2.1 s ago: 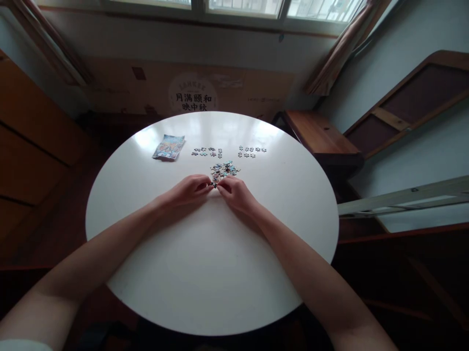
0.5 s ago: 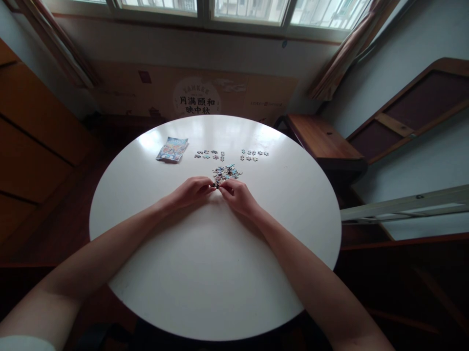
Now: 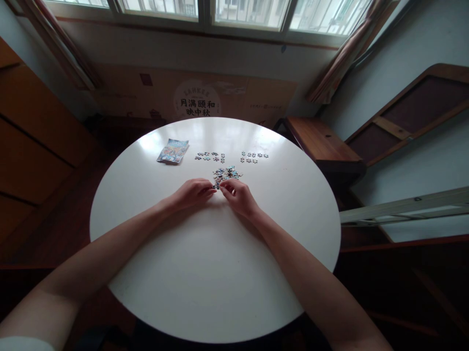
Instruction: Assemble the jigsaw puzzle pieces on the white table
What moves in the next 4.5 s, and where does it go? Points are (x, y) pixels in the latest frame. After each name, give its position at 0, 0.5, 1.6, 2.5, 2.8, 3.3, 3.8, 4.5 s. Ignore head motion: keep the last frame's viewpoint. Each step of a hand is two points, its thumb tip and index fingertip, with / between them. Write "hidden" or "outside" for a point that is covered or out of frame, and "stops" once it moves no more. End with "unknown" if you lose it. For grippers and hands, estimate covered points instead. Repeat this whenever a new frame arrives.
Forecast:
small jigsaw puzzle piece: (218, 186) (220, 184) (217, 186) (260, 169) (263, 172) (262, 165) (260, 161) (260, 161)
left hand: (216, 192)/(206, 197) (215, 190)/(215, 179) (216, 189)/(215, 187) (209, 189)/(211, 190) stops
right hand: (221, 188)/(219, 189) (224, 185)/(222, 188) (219, 191)/(217, 187) (261, 173)/(261, 169) (262, 177)/(261, 174) (263, 170)/(259, 168) (262, 168)/(258, 162) (240, 175)/(239, 173)

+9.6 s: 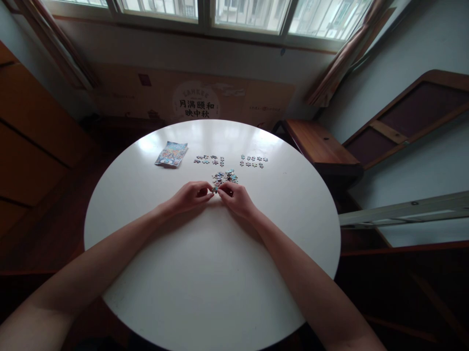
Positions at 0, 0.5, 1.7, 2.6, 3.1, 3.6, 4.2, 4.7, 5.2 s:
small jigsaw puzzle piece: (216, 189) (215, 189) (216, 189) (215, 190) (216, 189) (215, 190) (215, 188) (203, 177) (190, 171)
left hand: (213, 195)/(212, 195) (213, 195)/(212, 195) (213, 196)/(212, 195) (213, 195)/(212, 195) (213, 195)/(212, 195) (213, 195)/(212, 194) (212, 193)/(215, 184) (203, 179)/(201, 178) (191, 174)/(191, 173)

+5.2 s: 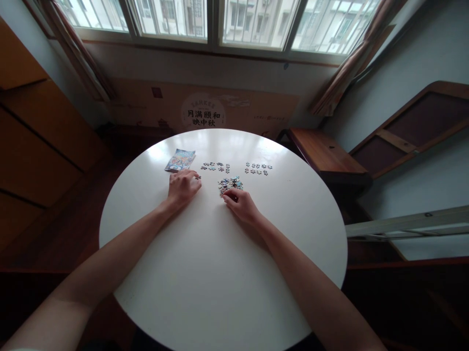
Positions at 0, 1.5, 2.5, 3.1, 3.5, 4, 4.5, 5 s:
small jigsaw puzzle piece: hidden (233, 194) (221, 197) stops
left hand: (199, 180)/(199, 179) (221, 203)/(214, 208) (221, 202)/(219, 203) (220, 198)/(220, 199) (220, 199)/(215, 204) stops

